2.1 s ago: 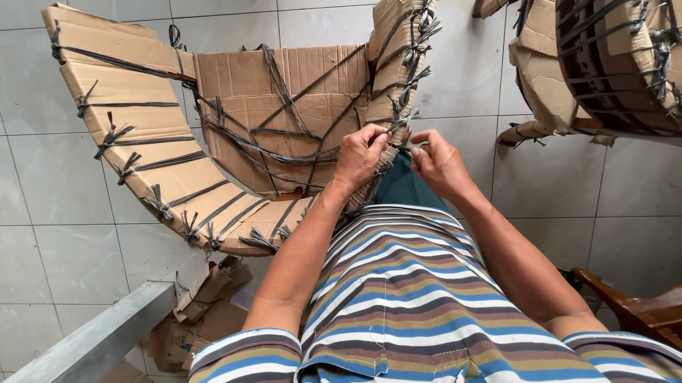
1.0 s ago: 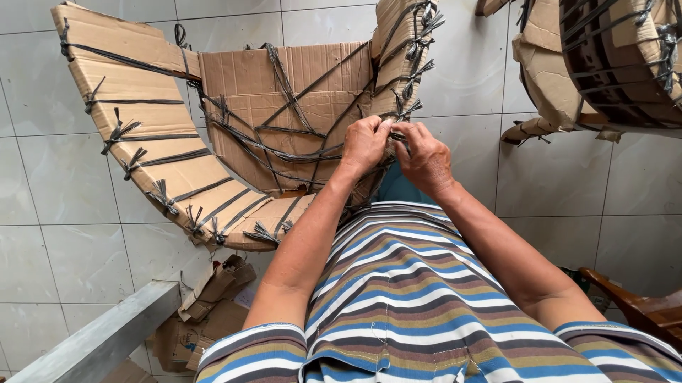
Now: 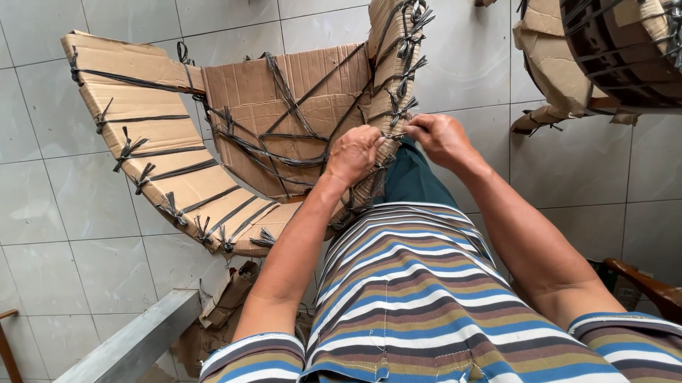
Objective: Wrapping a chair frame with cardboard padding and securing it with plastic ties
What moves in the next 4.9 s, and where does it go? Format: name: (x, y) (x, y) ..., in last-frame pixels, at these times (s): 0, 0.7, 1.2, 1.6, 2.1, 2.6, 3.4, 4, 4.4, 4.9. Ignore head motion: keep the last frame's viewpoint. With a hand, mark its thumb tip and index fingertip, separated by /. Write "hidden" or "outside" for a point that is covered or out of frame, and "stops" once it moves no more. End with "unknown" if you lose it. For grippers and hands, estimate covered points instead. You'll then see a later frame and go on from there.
dark gray plastic tie: (394, 136) (412, 141) (397, 127) (378, 121) (382, 122) (378, 116) (387, 122) (387, 126) stops
left hand: (383, 139)/(377, 147) (402, 140)/(402, 133) (401, 137)/(399, 135) (393, 126)/(395, 133) (396, 126)/(396, 127) (384, 126)/(380, 117) (388, 140)/(383, 102) (383, 138)/(386, 108) (390, 144)/(387, 135) (389, 140)/(385, 135)
right hand: (404, 127)/(406, 131) (430, 138)/(435, 145) (414, 114)/(404, 107) (411, 124)/(408, 110) (402, 124)/(399, 129) (388, 133)/(390, 126) (396, 128)/(395, 123) (394, 133)/(394, 134) stops

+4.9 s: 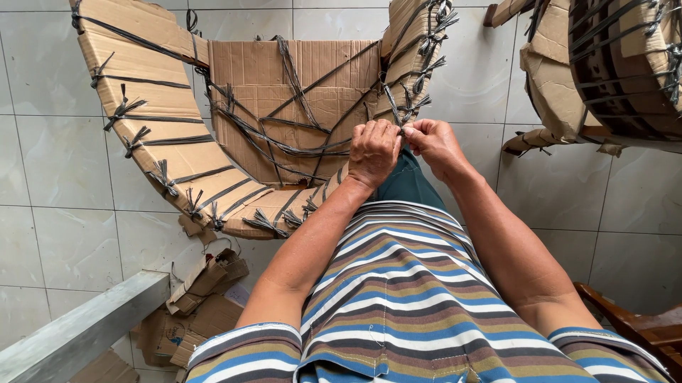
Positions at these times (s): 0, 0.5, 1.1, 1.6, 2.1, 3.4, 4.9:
dark gray plastic tie: hidden hidden hidden hidden hidden (245, 48) (348, 229)
left hand: (399, 137)/(396, 131) (395, 138)/(394, 137) (375, 143)/(378, 136) (256, 196)/(244, 179) (257, 194)/(250, 187) (260, 194)/(253, 189) (353, 225)/(348, 233)
right hand: (403, 129)/(404, 133) (403, 128)/(406, 133) (420, 127)/(418, 135) (464, 119)/(467, 121) (332, 129)/(332, 126) (256, 64)/(261, 67) (359, 237)/(356, 239)

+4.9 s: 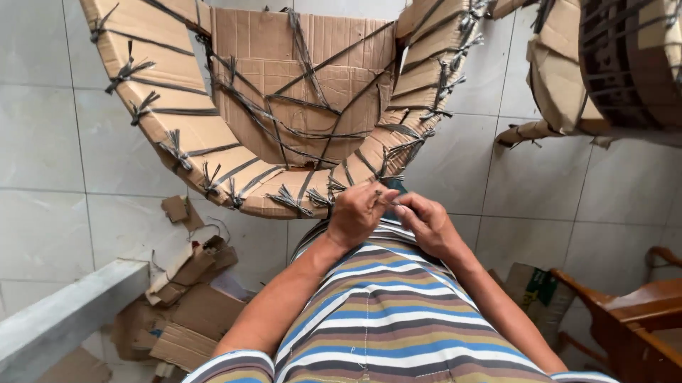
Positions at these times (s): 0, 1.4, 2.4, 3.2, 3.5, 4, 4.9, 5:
dark gray plastic tie: (386, 200) (367, 137) (419, 151) (410, 138) (409, 145) (413, 140) (400, 132) (398, 139)
left hand: (395, 194)/(386, 204) (359, 135)/(362, 148) (384, 114)/(384, 129) (399, 140)/(409, 134) (411, 157)/(411, 160) (410, 148)/(412, 150) (398, 131)/(396, 145) (397, 132)/(405, 125)
right hand: (397, 208)/(392, 211) (421, 165)/(421, 172) (440, 179)/(437, 187) (421, 153)/(426, 157) (410, 149)/(418, 149) (417, 142)/(416, 133) (397, 147)/(398, 146) (403, 147)/(403, 146)

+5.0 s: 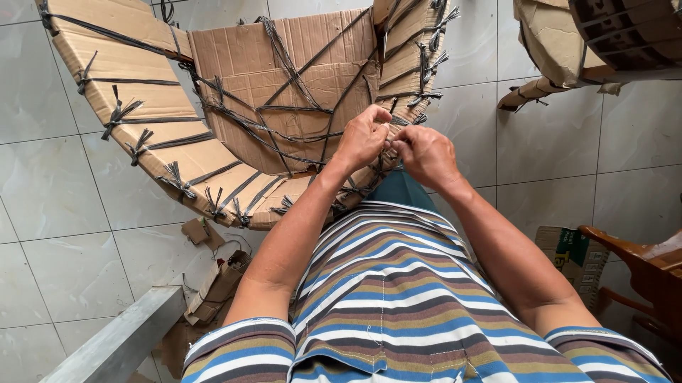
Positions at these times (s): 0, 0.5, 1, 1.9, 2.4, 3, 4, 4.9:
dark gray plastic tie: (390, 136) (403, 136) (406, 151) (405, 136) (401, 136) (399, 130) (401, 139) (399, 140)
left hand: (388, 129)/(394, 121) (397, 149)/(391, 152) (387, 148)/(384, 152) (404, 144)/(403, 142) (398, 132)/(398, 134) (394, 127)/(394, 122) (393, 141)/(391, 144) (396, 145)/(391, 147)
right hand: (396, 144)/(397, 142) (404, 144)/(403, 144) (433, 155)/(432, 158) (407, 141)/(401, 136) (402, 145)/(402, 141) (400, 141)/(398, 137) (402, 143)/(400, 145) (398, 142)/(397, 143)

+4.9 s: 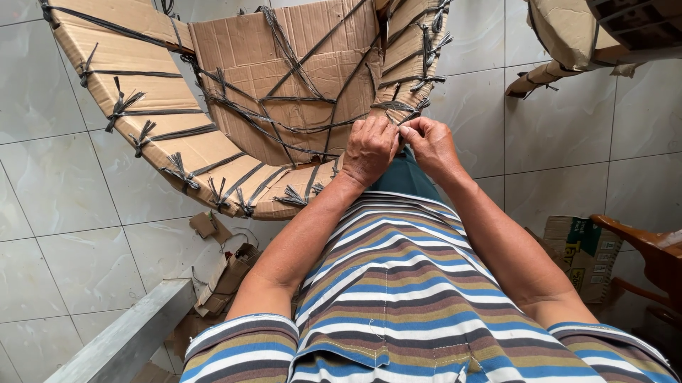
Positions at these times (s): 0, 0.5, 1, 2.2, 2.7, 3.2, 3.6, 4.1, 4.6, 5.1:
dark gray plastic tie: (400, 126) (400, 134) (403, 136) (407, 127) (406, 132) (381, 125) (381, 125) hidden hidden hidden
long dark gray plastic tie: hidden hidden hidden hidden hidden hidden hidden (276, 126) (302, 131) (279, 101)
left hand: (398, 132)/(392, 134) (391, 134)/(385, 136) (389, 134)/(385, 133) (400, 138)/(394, 128) (397, 137)/(394, 128) (302, 155)/(297, 146) (276, 173)/(271, 177) (268, 177)/(265, 180) (245, 174)/(248, 181) (251, 175)/(254, 182)
right hand: (400, 129)/(399, 130) (406, 138)/(408, 142) (411, 139)/(411, 144) (417, 127)/(416, 132) (423, 132)/(420, 136) (466, 145)/(465, 142) (416, 106)/(412, 102) (310, 111)/(309, 109) (320, 135)/(317, 121) (295, 108)/(298, 107)

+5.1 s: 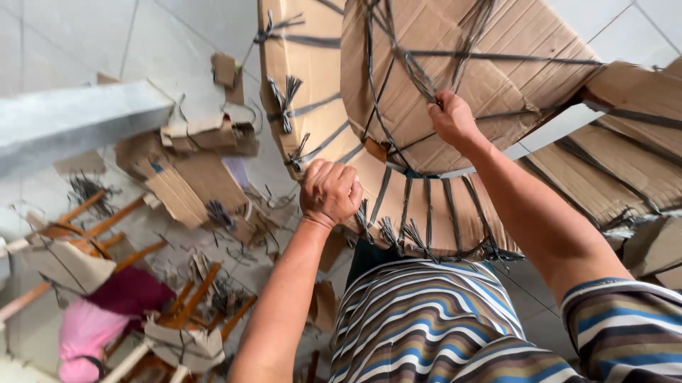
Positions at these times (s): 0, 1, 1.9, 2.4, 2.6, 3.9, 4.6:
long dark gray plastic tie: (422, 83) (338, 241) (400, 217) (353, 196) (219, 195) (369, 156) outside
left hand: (352, 175)/(348, 182) (322, 190)/(330, 211) (165, 136)/(190, 156) (81, 58)/(96, 64) (122, 145)/(131, 103) outside outside
right hand: (429, 107)/(430, 106) (352, 262)/(350, 257) (580, 239)/(560, 246) (571, 259)/(562, 267) (327, 230)/(335, 233) (540, 75)/(526, 79) outside

